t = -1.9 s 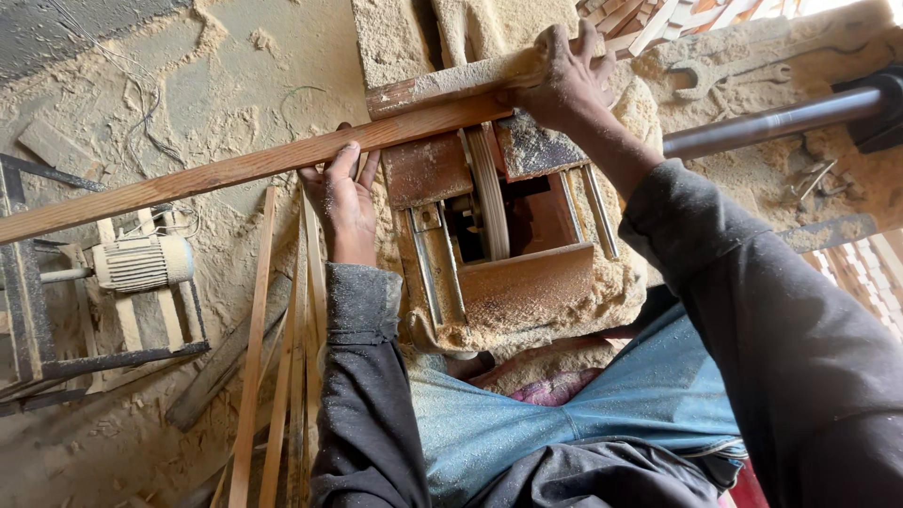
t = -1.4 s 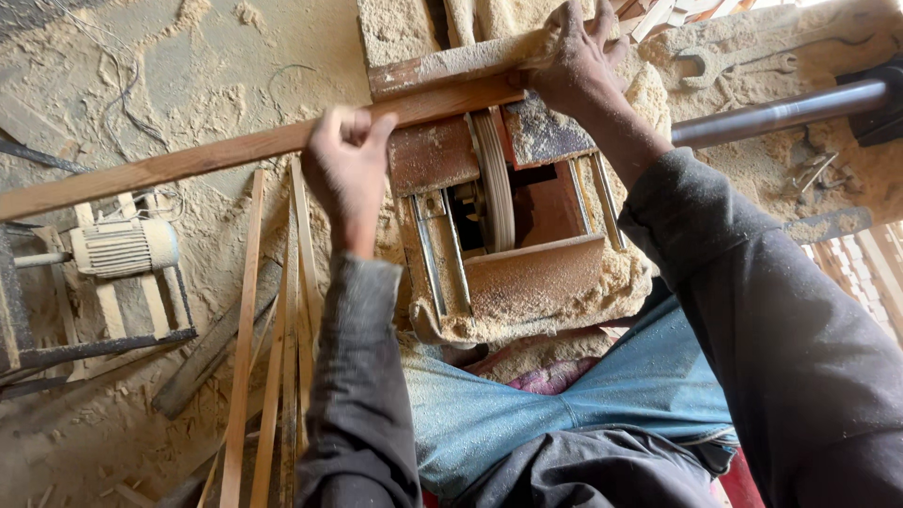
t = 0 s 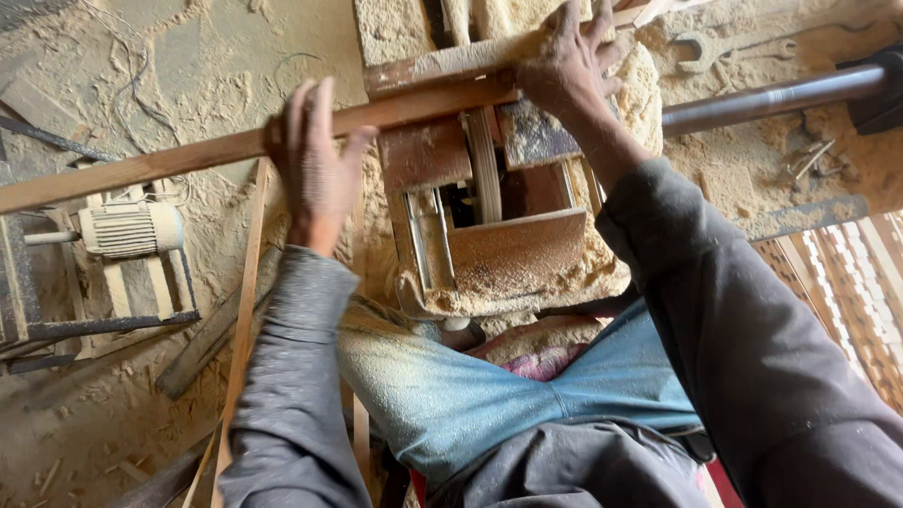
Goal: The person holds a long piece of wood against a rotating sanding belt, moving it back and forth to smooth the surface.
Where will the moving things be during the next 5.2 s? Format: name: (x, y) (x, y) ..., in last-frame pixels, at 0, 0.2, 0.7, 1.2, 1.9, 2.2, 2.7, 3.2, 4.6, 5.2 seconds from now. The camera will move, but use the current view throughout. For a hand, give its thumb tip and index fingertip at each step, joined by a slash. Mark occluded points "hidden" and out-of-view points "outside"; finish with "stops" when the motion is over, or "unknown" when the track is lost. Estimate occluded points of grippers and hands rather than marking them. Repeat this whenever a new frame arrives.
long wooden strip: (254, 144) (290, 109) (337, 100) (315, 116) (303, 171) (296, 162) (326, 104) (359, 93) (332, 183) (327, 99)
sliding carriage with wooden fence: (454, 65) (452, 41) (462, 41) (475, 48) (489, 97) (476, 88) (471, 41) (473, 37) (508, 115) (490, 26)
left hand: (369, 125)/(327, 78) (281, 135)/(276, 92) (332, 112)/(324, 85) (437, 92)/(401, 45) (446, 145)/(411, 103) (428, 133)/(370, 77) (306, 116)/(299, 111) (352, 105)/(338, 70) (465, 163)/(412, 110) (439, 75)/(396, 10)
right hand: (542, 87)/(558, 2) (513, 59)/outside (554, 42)/outside (538, 53)/outside (566, 106)/(584, 66) (573, 94)/(582, 57) (542, 46)/outside (567, 43)/(614, 45) (597, 109)/(626, 115) (604, 20)/(648, 17)

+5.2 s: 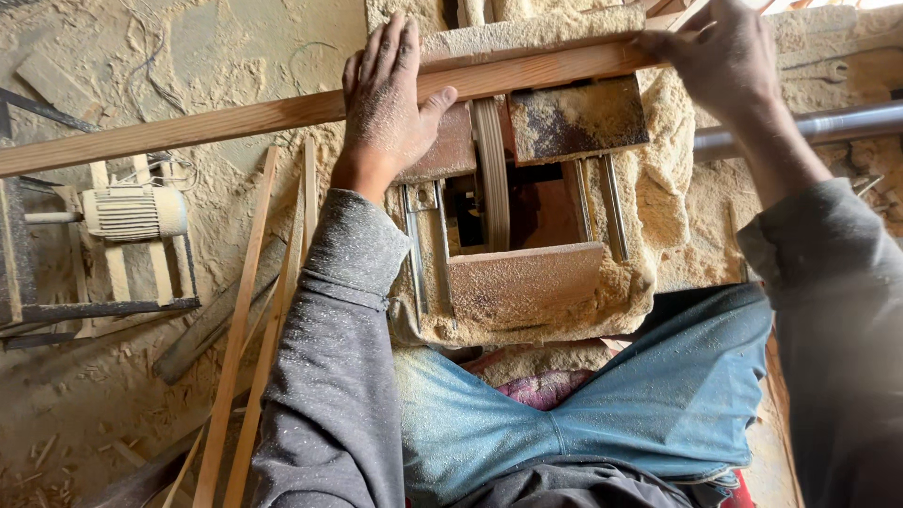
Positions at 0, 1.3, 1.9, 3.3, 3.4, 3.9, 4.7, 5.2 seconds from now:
long wooden strip: (332, 107) (338, 171) (337, 115) (352, 159) (350, 174) (349, 152) (438, 79) (450, 117)
sliding carriage with wooden fence: (511, 38) (517, 107) (513, 50) (518, 96) (519, 112) (523, 89) (513, 41) (522, 72)
left hand: (453, 89)/(410, 17) (452, 161)/(422, 97) (456, 101)/(408, 32) (459, 150)/(430, 99) (459, 159)/(428, 107) (455, 133)/(422, 78) (461, 89)/(424, 21) (462, 129)/(429, 73)
right hand: (635, 40)/(684, 39) (591, 123)/(646, 113) (587, 66)/(630, 53) (599, 113)/(642, 106) (600, 128)/(641, 122) (603, 97)/(620, 53) (593, 50)/(626, 18) (586, 87)/(648, 87)

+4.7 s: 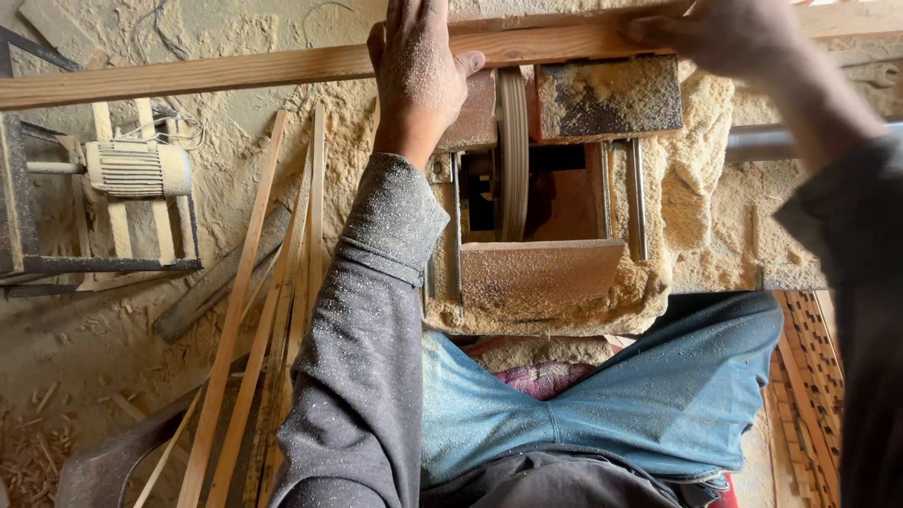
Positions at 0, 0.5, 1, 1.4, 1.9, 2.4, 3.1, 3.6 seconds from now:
long wooden strip: (459, 51) (469, 94) (479, 146) (478, 101) (488, 52) (486, 77) (492, 165) (497, 56)
sliding carriage with wooden fence: (543, 14) (551, 50) (554, 107) (552, 59) (545, 7) (547, 34) (554, 127) (548, 10)
left hand: (482, 63)/outside (481, 108)/(450, 43) (475, 152)/(441, 86) (478, 109)/(442, 39) (475, 63)/outside (476, 91)/(446, 19) (482, 177)/(447, 109) (489, 66)/outside
right hand: (629, 31)/outside (618, 72)/(685, 77) (626, 134)/(667, 127) (626, 83)/(658, 29) (690, 25)/(752, 52) (618, 60)/(671, 78) (632, 145)/(673, 164) (624, 36)/outside

